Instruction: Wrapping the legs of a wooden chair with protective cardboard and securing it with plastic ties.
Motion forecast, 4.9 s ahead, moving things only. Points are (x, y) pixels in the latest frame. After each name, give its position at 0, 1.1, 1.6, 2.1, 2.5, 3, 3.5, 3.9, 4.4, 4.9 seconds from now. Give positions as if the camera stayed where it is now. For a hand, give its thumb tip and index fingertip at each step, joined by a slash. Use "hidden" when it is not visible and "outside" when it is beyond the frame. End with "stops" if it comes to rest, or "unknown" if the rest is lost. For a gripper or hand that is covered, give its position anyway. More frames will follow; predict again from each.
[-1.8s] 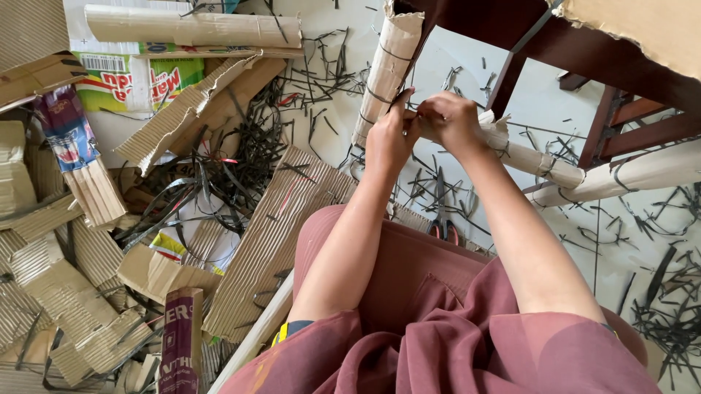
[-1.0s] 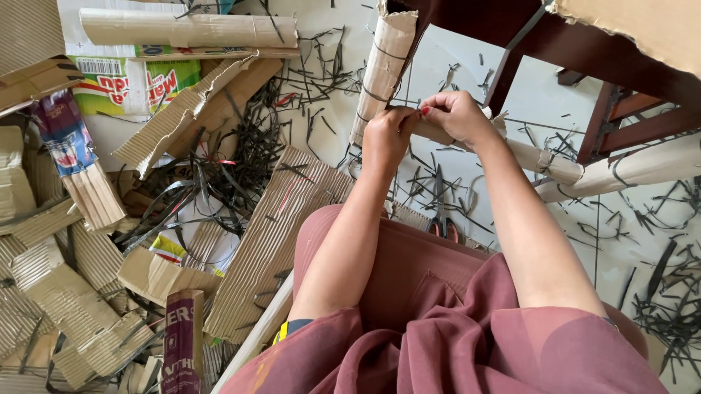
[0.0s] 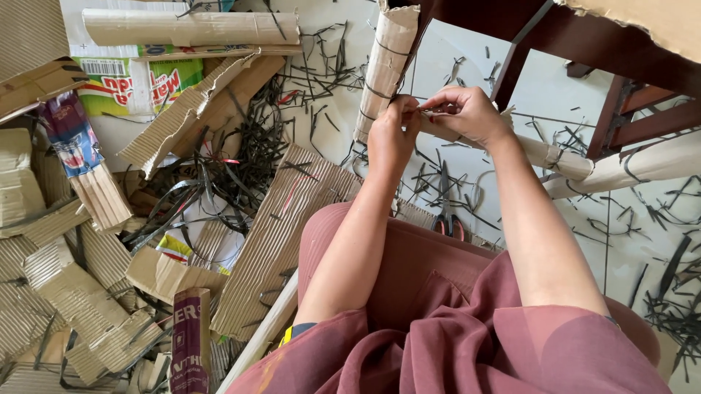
scissors with black and red handles: (446, 204) (446, 204) (446, 204) (446, 204) (446, 204) (446, 204) (446, 204) (446, 204) (469, 206) (440, 179)
thin black plastic tie: (421, 109) (417, 108) (423, 106) (418, 115) (415, 121) (421, 143) (427, 158) (423, 134) (412, 126) (413, 126)
left hand: (417, 117)/(414, 105) (413, 118)/(410, 113) (426, 115)/(422, 108) (413, 130)/(413, 124) (413, 148)/(416, 148) (419, 139)/(421, 130) (428, 150)/(428, 147) (416, 147)/(432, 157) (397, 130)/(409, 135) (397, 129)/(411, 135)
right hand: (426, 119)/(424, 106) (414, 111)/(415, 107) (426, 99)/(419, 111) (426, 101)/(423, 101) (422, 92)/(418, 92) (430, 146)/(425, 147) (430, 172)/(425, 171) (460, 214)/(458, 225) (475, 229)/(491, 222) (474, 188)/(440, 216)

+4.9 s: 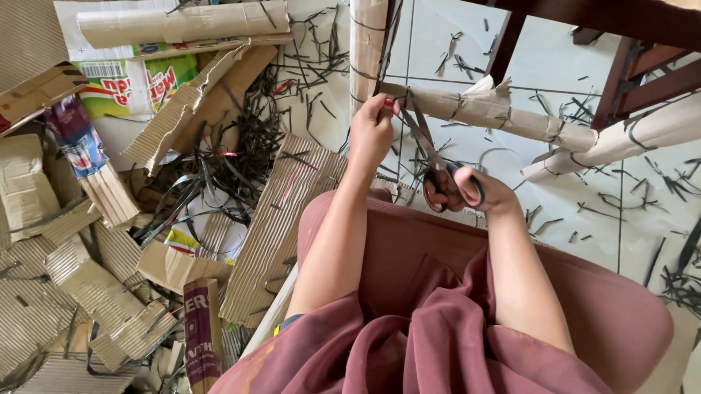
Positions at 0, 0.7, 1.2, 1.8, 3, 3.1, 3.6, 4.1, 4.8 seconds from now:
scissors with black and red handles: (433, 158) (433, 145) (439, 140) (507, 188) (520, 183) (504, 182) (498, 212) stops
thin black plastic tie: (401, 105) (400, 104) (396, 117) (422, 156) (430, 146) (437, 152) (434, 165) (490, 180) (508, 183)
left hand: (385, 109)/(399, 114) (389, 114)/(400, 121) (387, 114)/(395, 119) (423, 172)/(421, 151) (429, 154)/(436, 139) (433, 158)/(438, 144) (435, 167)/(436, 157) (495, 180)/(491, 176) (517, 179)/(514, 187)
right hand: (467, 165)/(436, 196) (463, 149)/(432, 182) (473, 146)/(435, 180) (478, 198)/(494, 211) (486, 212)/(493, 212) (466, 218)/(476, 216) (478, 196)/(481, 194) (490, 184)/(489, 186) (493, 189)/(491, 181)

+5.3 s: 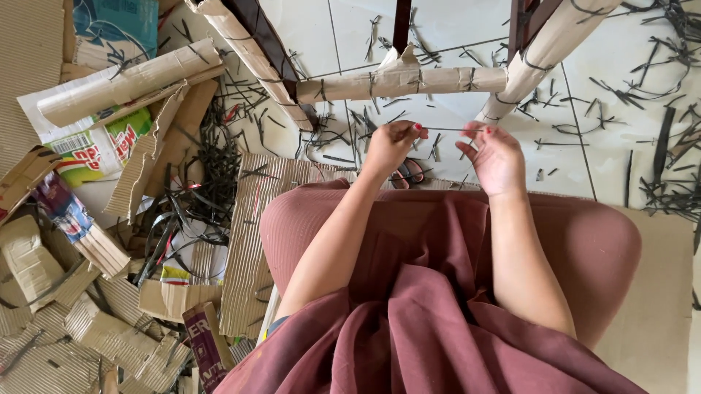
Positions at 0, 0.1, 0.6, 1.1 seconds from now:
thin black plastic tie: (444, 129) (441, 132) (451, 165) hidden
left hand: (417, 130)/(423, 136) (419, 128)/(424, 137) (419, 142)/(427, 140) (270, 103)/(245, 95)
right hand: (488, 130)/(480, 132) (503, 129)/(489, 128) (477, 159)/(493, 179) (516, 84)/(537, 70)

